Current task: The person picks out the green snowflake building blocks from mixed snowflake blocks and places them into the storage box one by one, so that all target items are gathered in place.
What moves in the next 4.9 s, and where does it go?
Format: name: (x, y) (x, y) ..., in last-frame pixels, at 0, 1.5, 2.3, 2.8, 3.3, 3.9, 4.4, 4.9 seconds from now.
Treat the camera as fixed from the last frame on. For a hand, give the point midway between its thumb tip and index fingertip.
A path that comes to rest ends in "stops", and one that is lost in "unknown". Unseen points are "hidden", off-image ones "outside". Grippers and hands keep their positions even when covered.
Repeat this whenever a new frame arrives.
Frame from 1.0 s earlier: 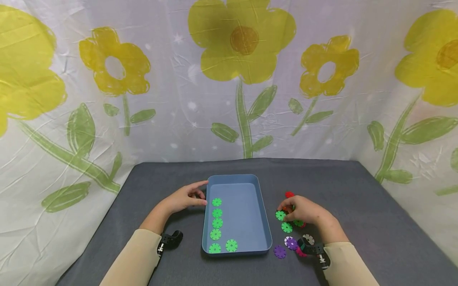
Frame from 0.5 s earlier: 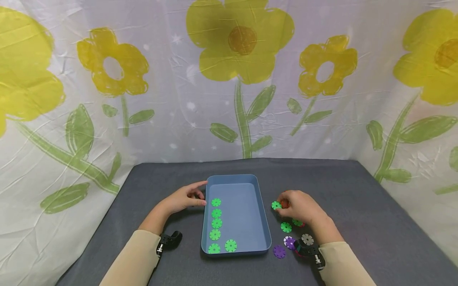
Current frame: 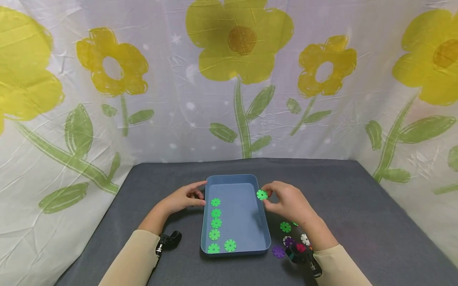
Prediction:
green snowflake block: (262, 195) (228, 231) stops
green snowflake block: hidden (296, 207) (296, 207) (296, 207) (296, 207) (296, 206) (298, 199) (291, 188)
right hand: (257, 196) (225, 226) (252, 196) (277, 187) (288, 200) (288, 206) (291, 201) (284, 189)

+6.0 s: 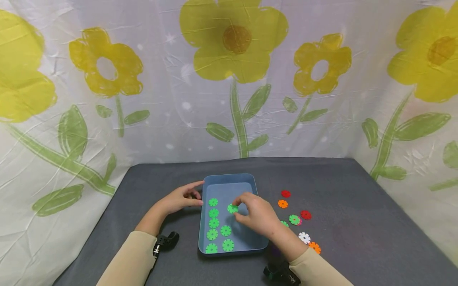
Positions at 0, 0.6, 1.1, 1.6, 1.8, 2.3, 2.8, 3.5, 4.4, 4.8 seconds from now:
green snowflake block: (233, 208) (231, 219) (226, 217) stops
green snowflake block: (294, 219) (294, 219) (294, 219) (294, 219) (294, 219) (294, 219) (294, 219) (288, 211) (260, 184) (240, 184)
right hand: (229, 209) (228, 220) (225, 217) (236, 200) (245, 194) (273, 194) (287, 218) (281, 211) (253, 185) (234, 185)

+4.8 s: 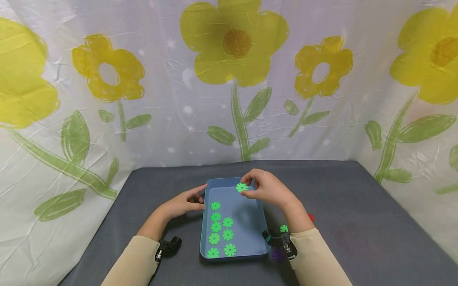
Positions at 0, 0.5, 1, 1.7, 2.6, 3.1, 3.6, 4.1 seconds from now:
green snowflake block: (242, 188) (226, 206) (227, 212) stops
green snowflake block: (285, 229) (285, 229) (285, 229) (285, 229) (285, 230) (282, 227) (273, 205) (245, 191)
right hand: (236, 188) (220, 206) (219, 212) (235, 208) (280, 230) (279, 227) (271, 206) (242, 192)

